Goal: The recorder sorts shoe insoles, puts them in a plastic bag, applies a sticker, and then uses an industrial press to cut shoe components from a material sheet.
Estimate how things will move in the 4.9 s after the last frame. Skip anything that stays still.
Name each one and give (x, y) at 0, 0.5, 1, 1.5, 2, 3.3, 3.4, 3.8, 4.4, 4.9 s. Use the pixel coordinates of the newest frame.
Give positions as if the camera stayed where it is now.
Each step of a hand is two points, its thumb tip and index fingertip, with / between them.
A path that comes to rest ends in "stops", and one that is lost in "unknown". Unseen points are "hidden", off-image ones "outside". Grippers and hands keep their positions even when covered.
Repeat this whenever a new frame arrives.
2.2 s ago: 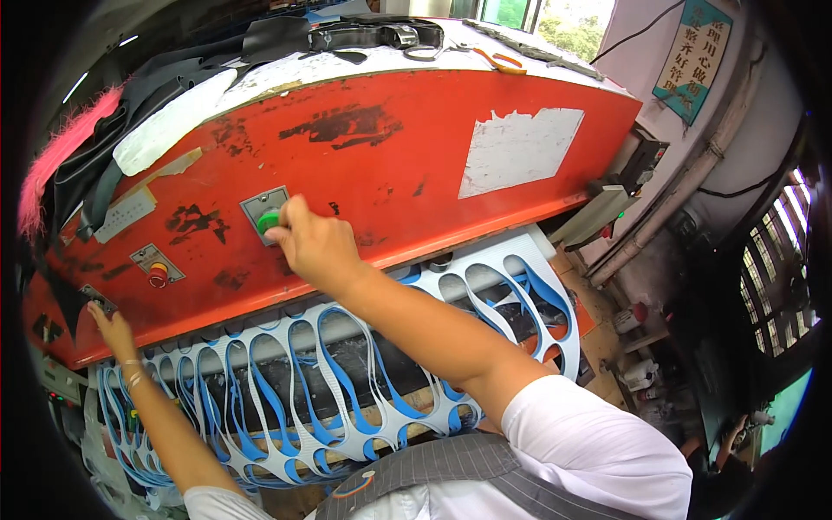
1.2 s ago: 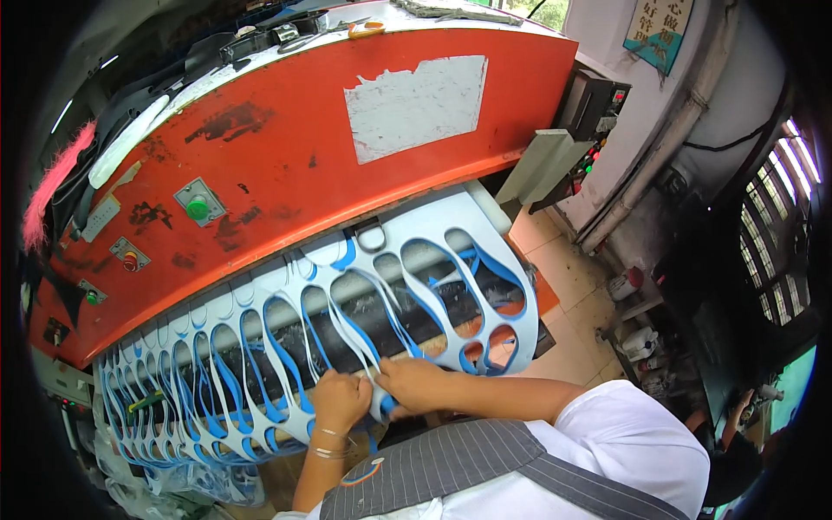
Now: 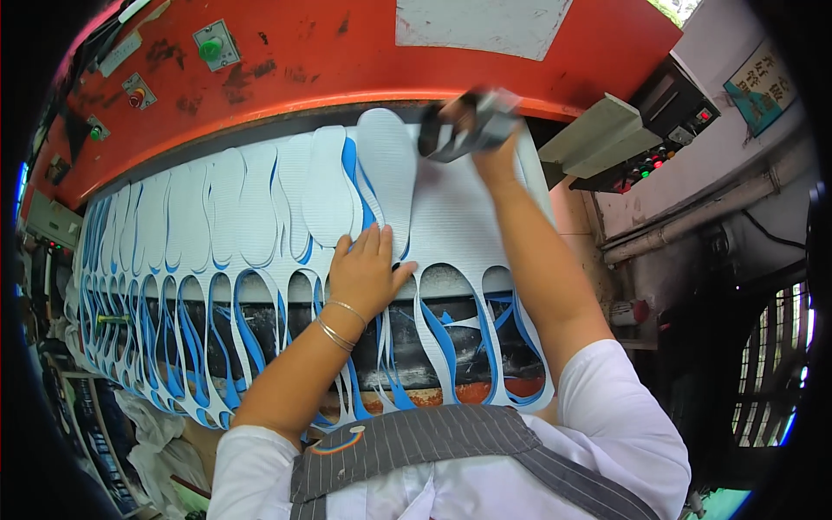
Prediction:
metal insole-shaped cutting die: (468, 126) (444, 186) (430, 202) (351, 225) hidden (468, 177) (465, 179) (467, 180) (503, 165) (518, 197)
white and blue cut insole: (387, 175) (382, 183) (375, 197) hidden hidden (388, 178) stops
left hand: (412, 266)/(384, 226) (401, 213)/(404, 188) (402, 238)/(406, 213) (85, 227)/(74, 228) (152, 285)/(156, 276) (452, 254)/(442, 251) (452, 258)/(441, 256) (453, 254)/(421, 201) (458, 197)/(455, 177) (442, 178)/(442, 160)
right hand: (459, 114)/(457, 109) (441, 188)/(459, 152) (444, 268)/(456, 220) (201, 264)/(206, 193) (262, 307)/(287, 286) (458, 207)/(399, 179) (454, 211)/(399, 183) (417, 209)/(410, 192) (499, 143)/(506, 148) (492, 286)/(505, 224)

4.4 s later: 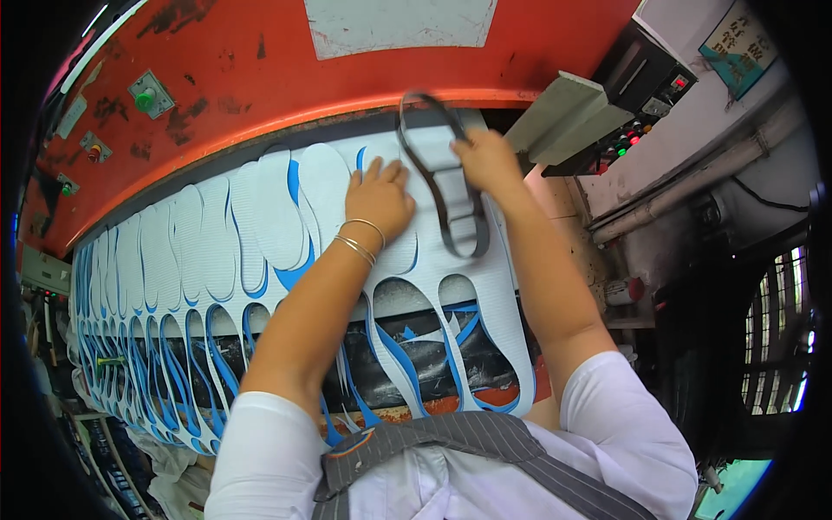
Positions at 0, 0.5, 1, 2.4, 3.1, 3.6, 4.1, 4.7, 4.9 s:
metal insole-shaped cutting die: (442, 175) (450, 215) (398, 184) hidden (484, 285) (494, 287) (589, 318) outside outside
white and blue material sheet: (293, 296) (293, 296) (301, 260) (255, 301) (275, 343) stops
stack of white and blue insoles: hidden hidden hidden hidden (447, 245) (464, 263) (538, 273) (554, 411) (414, 466)
left hand: (414, 207)/(411, 185) (396, 189)/(396, 169) (384, 161)/(379, 148) (295, 377)/(295, 373) (459, 321)/(452, 309) (471, 345)/(464, 342) (467, 353)/(461, 295) (540, 470)/(444, 427) (493, 517)/(378, 492)
right hand: (452, 144)/(463, 148) (456, 301)/(465, 233) (430, 240)/(436, 175) (301, 388)/(327, 366) (468, 306)/(465, 290) (482, 342)/(484, 340) (595, 289)/(582, 294) (510, 451)/(511, 415) (480, 471)/(462, 459)

